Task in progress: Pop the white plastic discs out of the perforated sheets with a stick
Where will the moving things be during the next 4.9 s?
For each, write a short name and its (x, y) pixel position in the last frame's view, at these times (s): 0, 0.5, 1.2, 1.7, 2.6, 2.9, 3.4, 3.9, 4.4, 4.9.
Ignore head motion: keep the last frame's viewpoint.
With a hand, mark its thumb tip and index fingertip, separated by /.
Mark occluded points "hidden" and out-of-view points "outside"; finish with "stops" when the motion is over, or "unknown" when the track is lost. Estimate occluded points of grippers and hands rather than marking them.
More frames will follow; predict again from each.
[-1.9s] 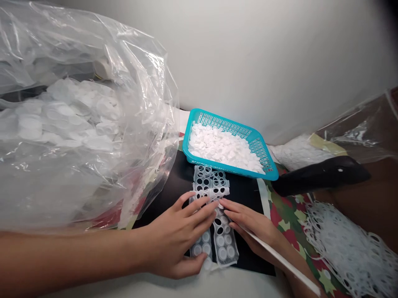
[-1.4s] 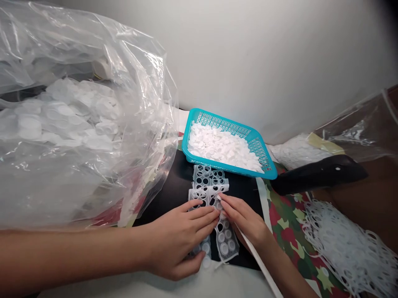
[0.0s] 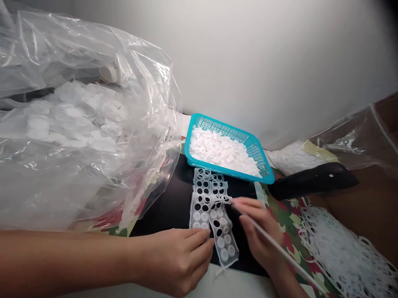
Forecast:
long white stick: (280, 249) (250, 255) (235, 269) (241, 265) (238, 267) (237, 265) (257, 259) (255, 259) (255, 260) (248, 262)
perforated white plastic sheet: (213, 226) (209, 215) (204, 220) (207, 224) (204, 224) (207, 224) (216, 228) stops
left hand: (202, 266)/(210, 256) (201, 266)/(210, 252) (199, 266)/(208, 254) (199, 267)/(211, 252) (199, 267)/(211, 252) (199, 269)/(211, 253) (202, 268)/(219, 247) (203, 266)/(219, 230) (202, 265)/(216, 235) (202, 267)/(217, 233)
right hand: (241, 214)/(236, 206) (214, 240)/(203, 230) (215, 234)/(200, 221) (220, 238)/(208, 226) (215, 240)/(204, 230) (219, 232)/(207, 220) (233, 234)/(221, 225) (231, 234)/(220, 224) (226, 232)/(217, 225) (225, 228)/(214, 218)

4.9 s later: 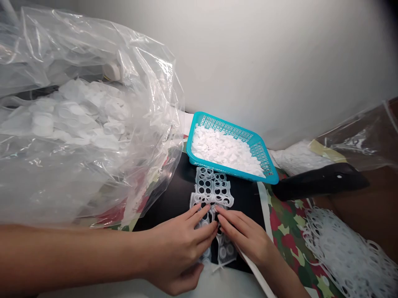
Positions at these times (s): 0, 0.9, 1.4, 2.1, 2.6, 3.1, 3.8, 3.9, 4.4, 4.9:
long white stick: (250, 263) (261, 260) (264, 262) (254, 258) (255, 256) (275, 258) (265, 263) (265, 262) (282, 236) (279, 240)
left hand: (203, 266)/(219, 233) (208, 265)/(217, 220) (209, 261)/(217, 222) (209, 260)/(215, 222) (208, 265)/(214, 229) (211, 275)/(224, 225) (211, 271)/(223, 230) (211, 270)/(223, 228) stops
right hand: (227, 228)/(216, 218) (230, 229)/(219, 220) (228, 233)/(217, 223) (230, 224)/(220, 210) (231, 219)/(222, 207) (244, 230)/(232, 219) (229, 224)/(218, 214) (229, 223)/(218, 214) (240, 218)/(230, 209) (238, 218)/(228, 207)

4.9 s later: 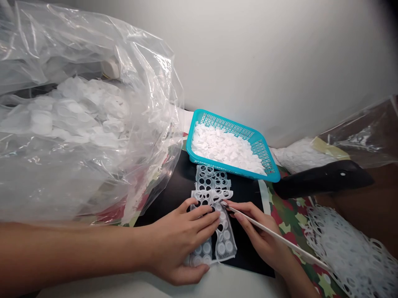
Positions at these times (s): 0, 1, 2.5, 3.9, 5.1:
long white stick: (280, 238) (275, 260) (300, 226) (247, 268) (245, 267)
perforated white plastic sheet: (218, 228) (218, 227) (219, 227) (209, 209) (206, 219)
left hand: (210, 267)/(223, 224) (209, 267)/(223, 227) (208, 267)/(224, 229) (200, 270)/(211, 253) (201, 269)/(210, 252)
right hand: (238, 216)/(229, 205) (233, 227)/(221, 219) (274, 191)/(275, 179) (212, 242)/(200, 230) (218, 239)/(208, 229)

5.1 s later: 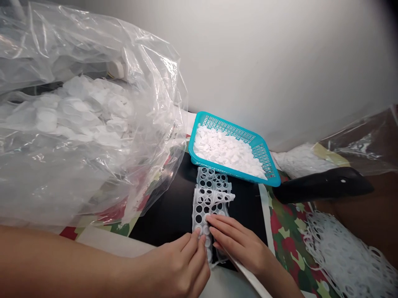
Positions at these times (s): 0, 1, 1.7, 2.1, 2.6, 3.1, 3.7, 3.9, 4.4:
long white stick: (245, 272) (242, 268) (275, 263) (276, 264) (262, 267) (257, 264) (290, 226) (287, 223) (273, 254)
perforated white plastic sheet: (206, 222) (209, 222) (213, 221) (213, 218) (213, 217) (214, 218) (213, 217) (215, 218) (213, 222)
left hand: (200, 272)/(210, 255) (199, 274)/(214, 250) (207, 290)/(225, 243) (207, 293)/(227, 238) (207, 294)/(226, 239) (202, 296)/(226, 241) (205, 293)/(227, 242) (205, 293)/(227, 243) (204, 292)/(226, 256)
right hand: (218, 242)/(209, 231) (223, 236)/(211, 221) (237, 233)/(224, 226) (237, 235)/(224, 226) (232, 234)/(221, 224) (235, 230)/(222, 216) (268, 195)/(273, 183) (264, 191)/(264, 181) (233, 231)/(223, 221)

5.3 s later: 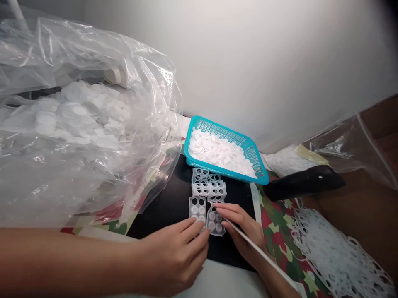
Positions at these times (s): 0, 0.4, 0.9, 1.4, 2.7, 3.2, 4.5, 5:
long white stick: (261, 252) (240, 257) (233, 259) (248, 252) (260, 245) (238, 254) (249, 253) (230, 258)
left hand: (202, 258)/(210, 239) (202, 269)/(205, 237) (203, 274)/(206, 239) (202, 275)/(207, 239) (201, 273)/(206, 239) (202, 270)/(206, 239) stops
right hand: (225, 223)/(217, 212) (206, 230)/(198, 221) (205, 223)/(196, 219) (209, 224)/(201, 217) (228, 214)/(221, 202) (208, 224)/(200, 216) (214, 231)/(204, 222) (211, 225)/(201, 216)

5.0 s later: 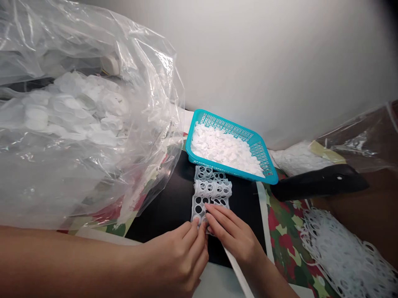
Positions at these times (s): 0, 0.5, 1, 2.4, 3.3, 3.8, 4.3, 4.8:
long white stick: (235, 265) (258, 255) (255, 260) (272, 256) (314, 233) (305, 218) (295, 215) (359, 204)
small white plastic disc: hidden hidden hidden (237, 194) (251, 211) (251, 211) (258, 206) hidden
left hand: (203, 274)/(209, 243) (201, 272)/(211, 242) (201, 273)/(217, 233) (201, 278)/(216, 237) (201, 282)/(217, 240) (205, 279)/(217, 244) (205, 279)/(218, 244) (204, 283)/(221, 240)
right hand: (215, 227)/(204, 217) (239, 220)/(233, 206) (228, 230)/(216, 218) (245, 217)/(239, 202) (267, 197)/(261, 185) (269, 211)/(258, 211) (263, 206)/(251, 206) (288, 177)/(275, 171)

